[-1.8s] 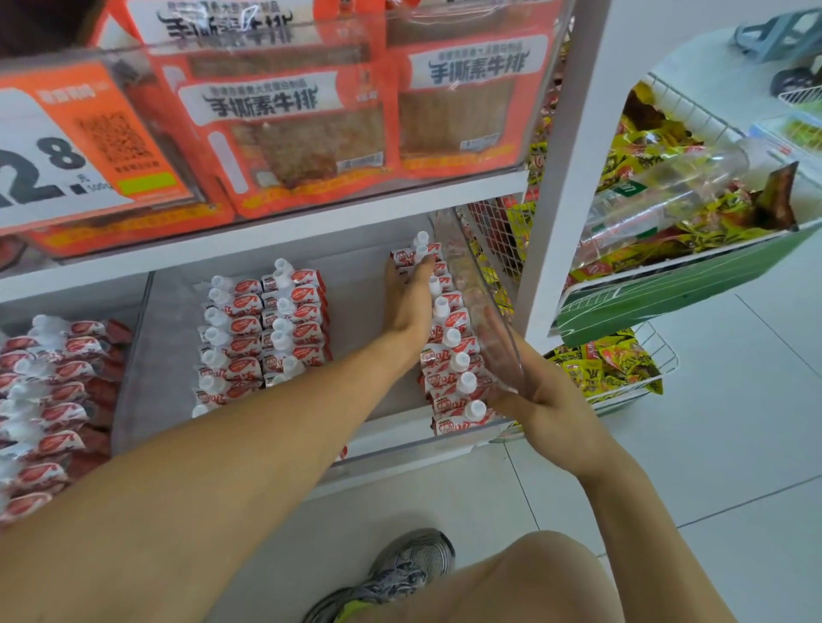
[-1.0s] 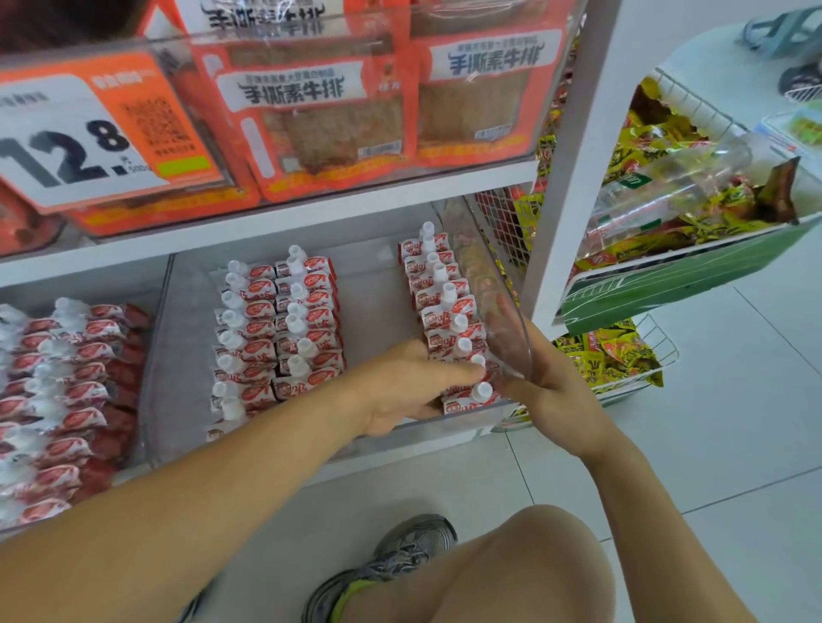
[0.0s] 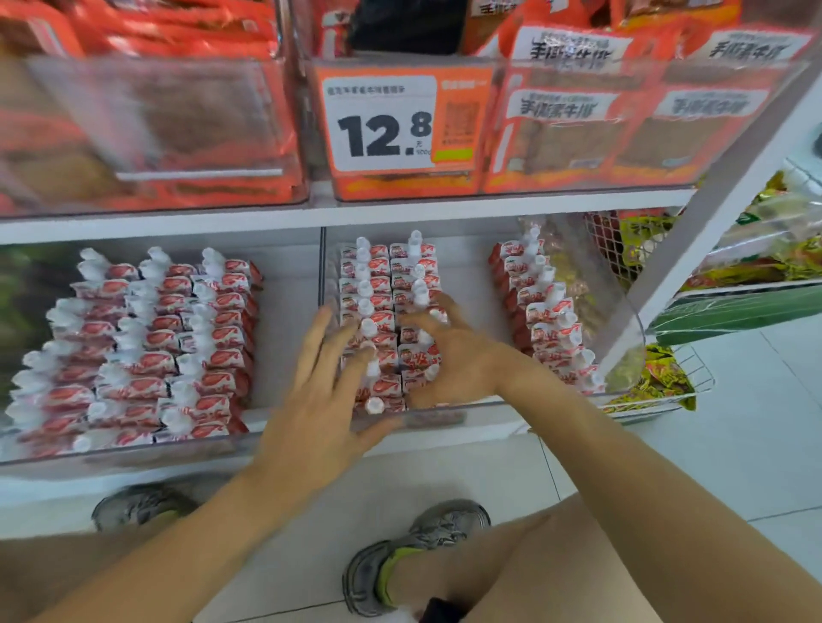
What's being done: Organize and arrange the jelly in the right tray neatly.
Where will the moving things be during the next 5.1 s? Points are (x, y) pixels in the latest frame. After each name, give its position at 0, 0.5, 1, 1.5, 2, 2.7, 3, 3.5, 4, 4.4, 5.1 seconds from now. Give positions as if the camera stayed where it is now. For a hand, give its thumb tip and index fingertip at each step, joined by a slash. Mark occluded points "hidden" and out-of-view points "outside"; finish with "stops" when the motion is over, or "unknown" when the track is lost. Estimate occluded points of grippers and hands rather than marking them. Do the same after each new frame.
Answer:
row of red and white jelly pouches: (417, 319) (428, 325) (438, 328) (449, 328) (446, 324) (457, 327) (460, 326) (456, 321) (459, 325) stops
left hand: (401, 414)/(365, 354) (402, 418)/(348, 331) (403, 417)/(356, 334) (403, 416)/(357, 334) (403, 415)/(356, 336) (405, 416)/(358, 337) (402, 417)/(357, 336) (476, 404)/(451, 361) (446, 255)/(443, 260) (436, 256)/(432, 255) (444, 250)/(443, 258)
right hand: (411, 401)/(399, 317) (429, 385)/(415, 328) (402, 313)/(391, 235) (415, 311)/(412, 254) (428, 399)/(428, 322) (398, 270)/(409, 247) (415, 261)/(434, 258) (481, 389)/(477, 337) (478, 251)/(484, 241) (469, 257)/(471, 248) (471, 251)/(462, 245)

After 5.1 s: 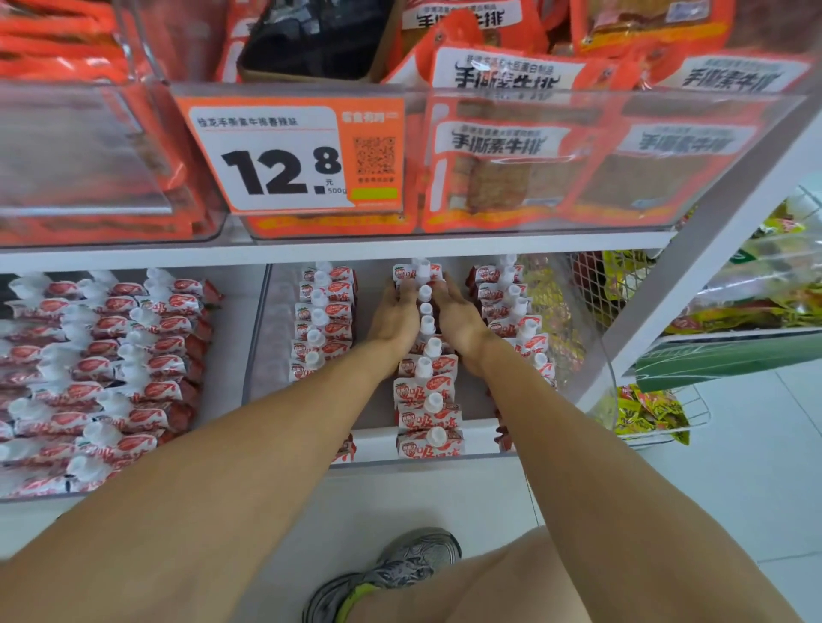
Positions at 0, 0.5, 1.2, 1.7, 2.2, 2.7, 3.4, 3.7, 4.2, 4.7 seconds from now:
left hand: (410, 276)/(413, 282) (425, 356)/(425, 358) (434, 424)/(442, 423) (417, 334)/(424, 337) (389, 289)/(389, 286) (410, 279)/(402, 266) (445, 414)/(465, 408) (424, 435)/(437, 429) (285, 402)/(272, 345) (276, 405)/(254, 332)
right hand: (439, 279)/(434, 269) (447, 365)/(438, 345) (429, 409)/(431, 385) (443, 337)/(444, 323) (458, 279)/(460, 271) (442, 296)/(440, 284) (441, 356)/(439, 332) (439, 381)/(421, 384) (407, 344)/(389, 310) (331, 272)/(343, 270)

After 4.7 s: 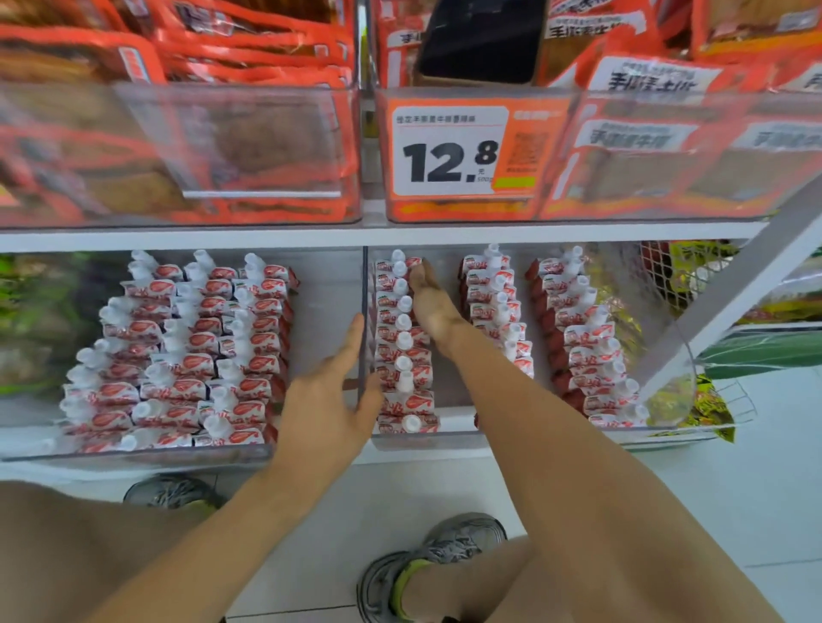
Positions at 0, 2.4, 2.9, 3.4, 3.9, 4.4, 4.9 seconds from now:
left hand: (379, 377)/(362, 311) (472, 279)/(481, 282) (502, 343)/(494, 345) (500, 461)/(491, 424) (536, 466)/(490, 381) (530, 460)/(492, 352) (517, 445)/(490, 364)
right hand: (410, 261)/(413, 261) (503, 279)/(500, 273) (519, 308)/(506, 310) (540, 438)/(546, 420) (526, 440)/(542, 378) (522, 440)/(519, 375) (545, 434)/(548, 405)

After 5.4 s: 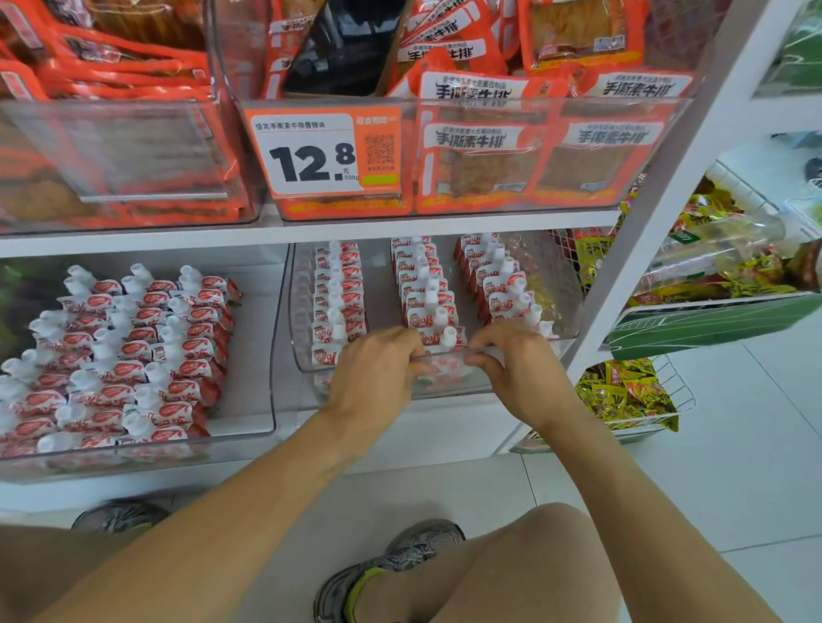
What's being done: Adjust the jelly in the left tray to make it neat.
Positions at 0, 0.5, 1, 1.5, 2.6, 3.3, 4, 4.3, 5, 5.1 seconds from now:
row of red and white jelly pouches: (190, 360) (190, 360) (190, 360) (185, 351) (222, 352) (244, 354) (217, 350) (242, 352) (211, 356) (231, 353)
left hand: (419, 366)/(413, 362) (407, 388)/(401, 361) (101, 415)/(122, 354) (103, 396)/(104, 337) (112, 391)/(119, 338) (108, 390)/(114, 338) (107, 391)/(116, 339) (111, 389)/(117, 336) (169, 357)/(179, 342) (205, 350)/(223, 335)
right hand: (470, 356)/(474, 354) (465, 375)/(468, 357) (151, 420)/(148, 365) (123, 441)/(140, 352) (146, 346)/(157, 276) (182, 333)/(188, 283) (180, 434)/(171, 389) (160, 342)/(161, 290) (247, 378)/(246, 356) (253, 428)/(277, 377)

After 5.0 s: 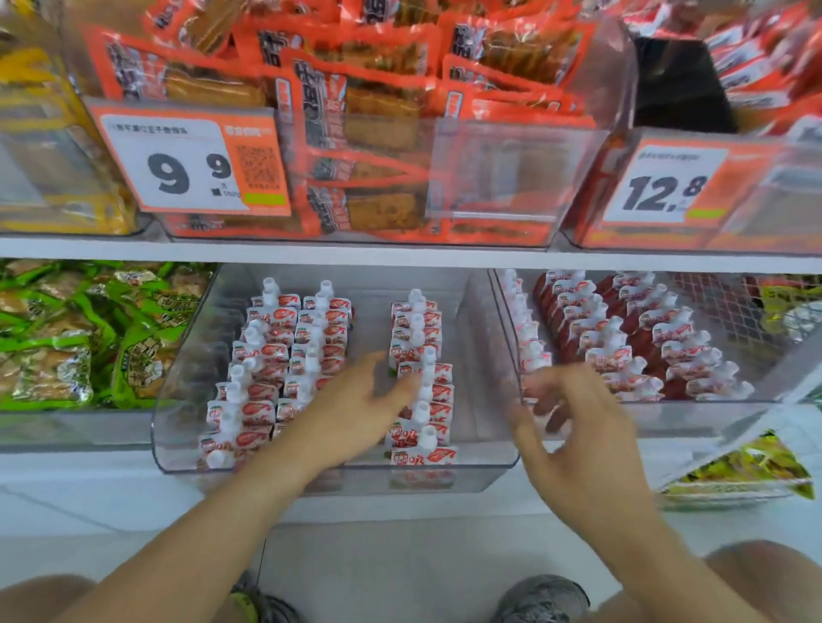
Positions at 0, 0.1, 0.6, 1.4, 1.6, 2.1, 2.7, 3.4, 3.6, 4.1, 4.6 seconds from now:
row of red and white jelly pouches: (420, 378) (422, 377) (439, 376) (454, 374) (459, 374) (446, 374) (446, 378) (458, 373) (461, 372) (451, 369) (451, 369)
left hand: (423, 376)/(423, 361) (438, 372)/(434, 358) (417, 316)/(383, 312) (434, 395)/(416, 397) (463, 446)/(444, 455) (444, 307)/(428, 306) (441, 301)/(427, 298) (465, 436)/(464, 442) (461, 438)/(460, 445) (310, 477)/(282, 370) (304, 477)/(276, 382)
right hand: (511, 404)/(522, 380) (501, 458)/(520, 406) (504, 452)/(513, 405) (506, 451)/(507, 400) (503, 451)/(506, 402) (500, 447)/(505, 398) (501, 450)/(497, 403) (502, 449)/(501, 400) (501, 449)/(505, 401) (289, 448)/(273, 364) (274, 446)/(278, 410)

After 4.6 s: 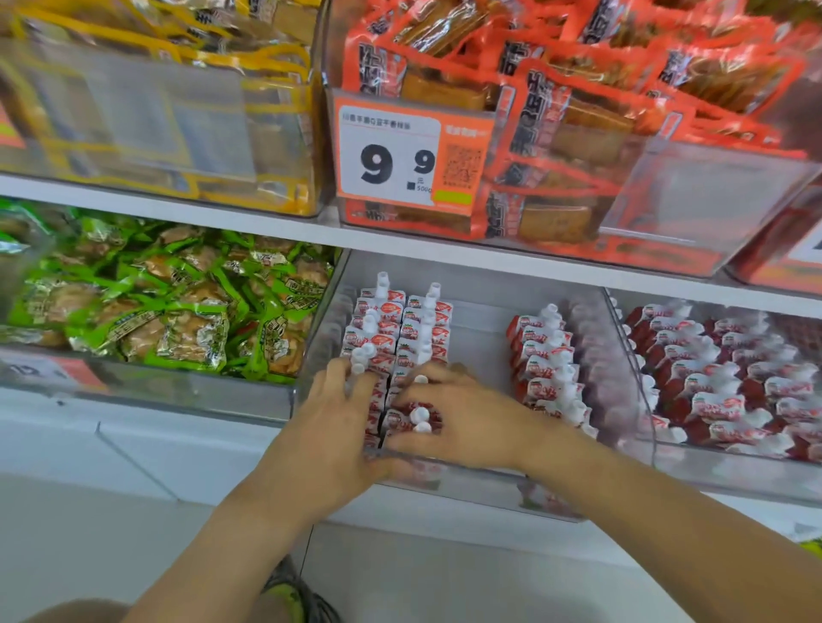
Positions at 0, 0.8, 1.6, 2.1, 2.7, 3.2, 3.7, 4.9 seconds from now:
row of red and white jelly pouches: (419, 372) (430, 381) (440, 380) (443, 381) (447, 381) (441, 383) (445, 394) (463, 383)
left hand: (426, 475)/(391, 376) (421, 465)/(386, 370) (421, 466)/(387, 372) (422, 462)/(388, 360) (453, 358)/(445, 347) (453, 313)/(459, 334) (446, 313)/(458, 327) (476, 386)/(447, 410)
right hand: (389, 439)/(387, 405) (430, 379)/(416, 328) (437, 378)/(424, 337) (440, 311)/(429, 301) (467, 377)/(461, 366) (476, 331)/(456, 337) (482, 318)/(465, 321) (467, 425)/(459, 408)

